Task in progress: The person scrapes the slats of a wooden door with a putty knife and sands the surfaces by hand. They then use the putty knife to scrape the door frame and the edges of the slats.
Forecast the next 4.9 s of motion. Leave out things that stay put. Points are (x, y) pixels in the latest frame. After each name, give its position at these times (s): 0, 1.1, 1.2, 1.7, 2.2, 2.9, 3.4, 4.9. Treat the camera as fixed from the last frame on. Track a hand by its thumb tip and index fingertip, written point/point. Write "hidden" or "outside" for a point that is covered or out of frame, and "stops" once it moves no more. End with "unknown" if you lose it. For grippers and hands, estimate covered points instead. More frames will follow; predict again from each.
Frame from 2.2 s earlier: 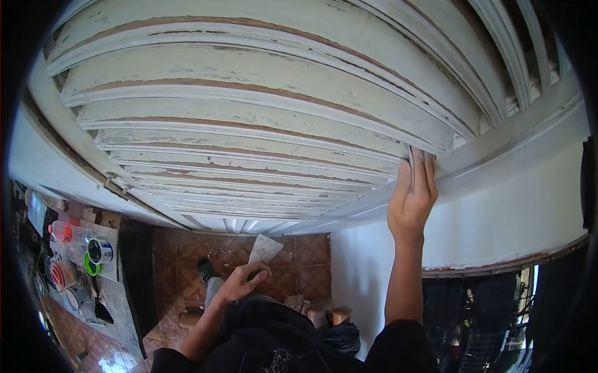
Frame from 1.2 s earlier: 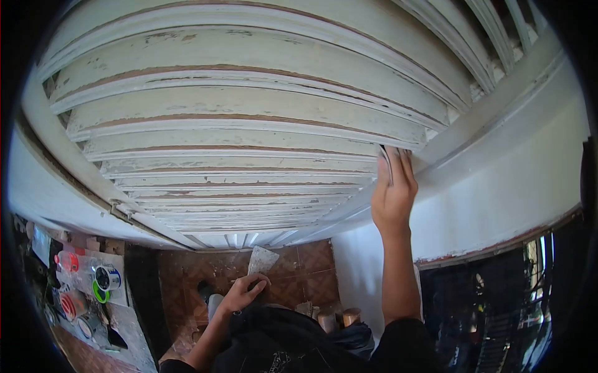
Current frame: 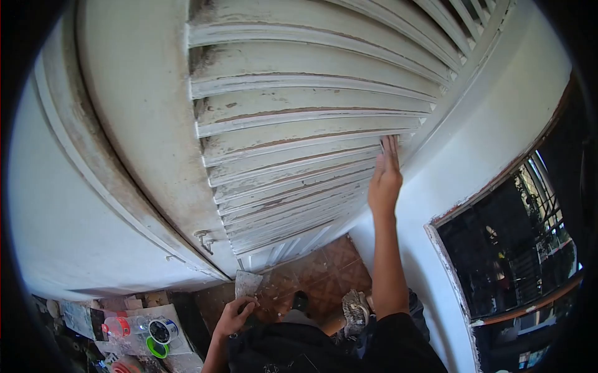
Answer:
putty knife with black handle: (245, 293) (265, 291) (266, 287) (264, 285) (262, 291) (256, 291) (254, 298) (283, 300)
folded piece of sandpaper: (383, 145) (395, 142) (371, 144) (383, 144) (398, 142) (378, 142) (297, 156) (253, 166)
left hand: (253, 304)/(256, 304) (272, 303)/(274, 303) (275, 299)/(278, 298) (270, 299)/(273, 299) (269, 304)/(272, 304) (262, 306)/(265, 304) (260, 309)/(263, 307) (279, 313)/(281, 311)
right hand: (379, 155)/(385, 134) (389, 144)/(393, 131) (368, 152)/(370, 136) (381, 151)/(383, 136) (394, 146)/(397, 134) (375, 147)/(377, 136) (285, 167)/(290, 147) (236, 200)/(218, 170)

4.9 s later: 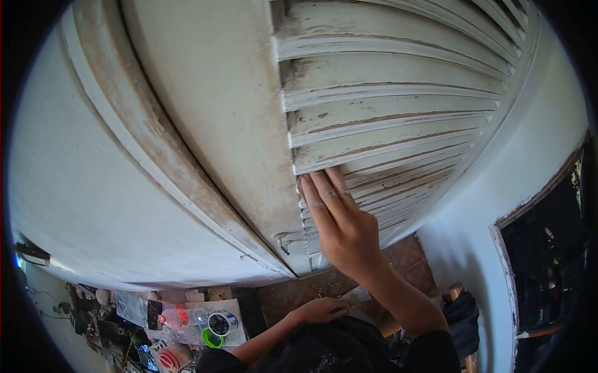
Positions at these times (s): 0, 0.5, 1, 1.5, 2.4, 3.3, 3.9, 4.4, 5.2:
putty knife with black handle: (351, 299) (328, 312) (303, 324) (296, 327) (300, 330) (306, 323) (320, 287) (404, 270) (403, 259)
folded piece of sandpaper: (340, 173) (339, 174) (337, 176) (333, 177) hidden hidden (427, 147) (462, 140) (409, 242)
left hand: (346, 312)/(348, 310) (332, 313)/(339, 309) (305, 329)/(313, 327) (295, 330)/(299, 332) (298, 334)/(301, 335) (292, 330)/(293, 332) (318, 298)/(320, 299) (400, 282)/(400, 283) (406, 264)/(405, 259)
right hand: (322, 205)/(305, 177) (315, 204)/(308, 174) (313, 207)/(316, 184) (311, 207)/(314, 186) (320, 199)/(323, 173) (322, 196)/(320, 176) (419, 166)/(417, 146) (461, 150)/(465, 133) (414, 259)/(413, 247)

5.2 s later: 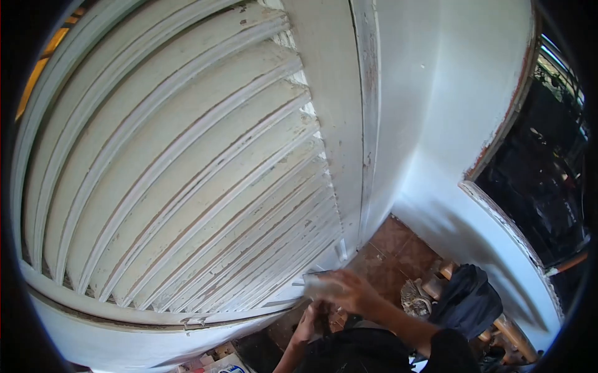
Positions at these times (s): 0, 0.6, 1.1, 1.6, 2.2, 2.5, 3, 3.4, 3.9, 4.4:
putty knife with black handle: (320, 303) hidden hidden hidden (362, 199) (355, 199) (348, 189) (347, 187) (344, 184) (340, 185)
folded piece of sandpaper: (316, 287) hidden hidden hidden (310, 263) (327, 220) (328, 204) (324, 200) (320, 198) (317, 203)

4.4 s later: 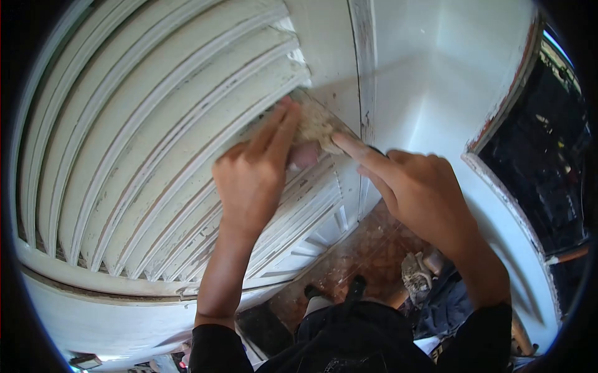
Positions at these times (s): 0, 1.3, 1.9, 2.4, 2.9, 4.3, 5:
putty knife with black handle: (329, 133) (337, 146) (337, 144) (336, 143) (342, 138) (334, 133) (332, 128)
folded piece of sandpaper: (305, 154) (312, 156) (308, 156) (312, 150) (315, 153) (294, 163) (284, 147)
left hand: (283, 140)/(295, 111) (298, 140)/(307, 112) (296, 143)/(305, 110) (305, 138)/(310, 108) (293, 141)/(311, 110) (282, 133)/(302, 108) (274, 132)/(300, 108)
right hand: (374, 176)/(349, 140) (366, 192)/(349, 154) (365, 191)/(350, 153) (364, 193)/(349, 152) (373, 176)/(356, 145) (378, 169)/(360, 141) (357, 222)/(348, 210)

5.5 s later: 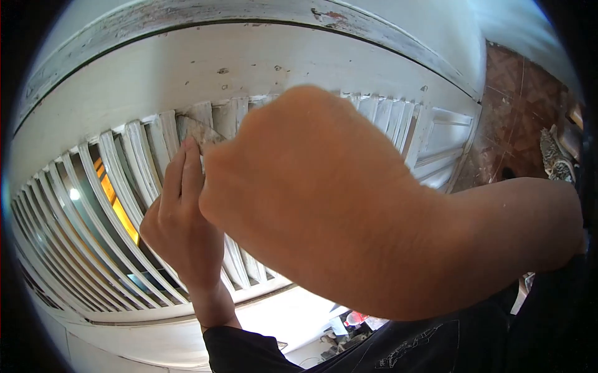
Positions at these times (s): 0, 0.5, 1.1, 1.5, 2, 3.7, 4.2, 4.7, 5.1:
putty knife with black handle: (207, 137) (201, 133) (212, 148) (214, 138) (207, 150) hidden hidden (437, 220) (353, 293)
folded piece of sandpaper: hidden hidden (233, 189) (245, 173) (221, 183) hidden hidden (381, 288) (338, 310)
right hand: (290, 216)/(273, 198) (288, 207)/(275, 189) (279, 199)/(272, 189) (302, 170)/(287, 152) (275, 191)/(224, 155) unknown

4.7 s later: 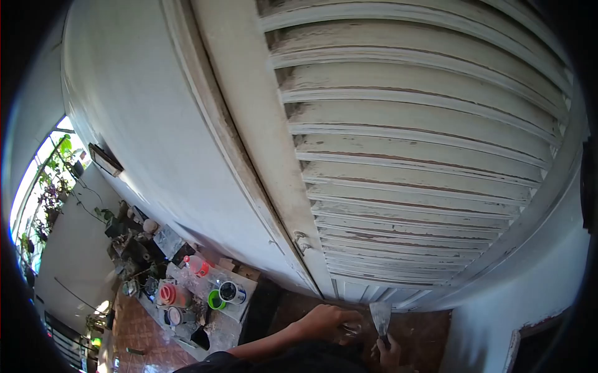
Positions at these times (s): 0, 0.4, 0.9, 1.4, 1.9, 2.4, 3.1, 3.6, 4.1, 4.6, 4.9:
putty knife with black handle: (381, 326) (325, 305) (288, 311) (259, 294) (287, 295) (337, 304) (518, 253) (518, 250) (520, 249) stops
folded piece of sandpaper: (351, 327) (298, 302) (274, 321) (251, 300) (251, 279) (307, 276) (501, 240) (500, 241) (505, 238) (509, 237) (467, 244)
left hand: (349, 336)/(361, 318) (308, 307)/(316, 281) (283, 311)/(294, 312) (257, 303)/(266, 304) (262, 288)/(271, 265) (323, 278)/(317, 288) (491, 235)/(509, 224) (493, 226)/(505, 217) (495, 229)/(508, 222) (501, 226)/(511, 220) (495, 233)/(507, 227)
right hand: (379, 339)/(380, 330) (321, 325)/(328, 311) (284, 341)/(296, 333) (253, 320)/(273, 306) (278, 324)/(290, 308) (332, 333)/(354, 312) (515, 284)/(525, 256) stops

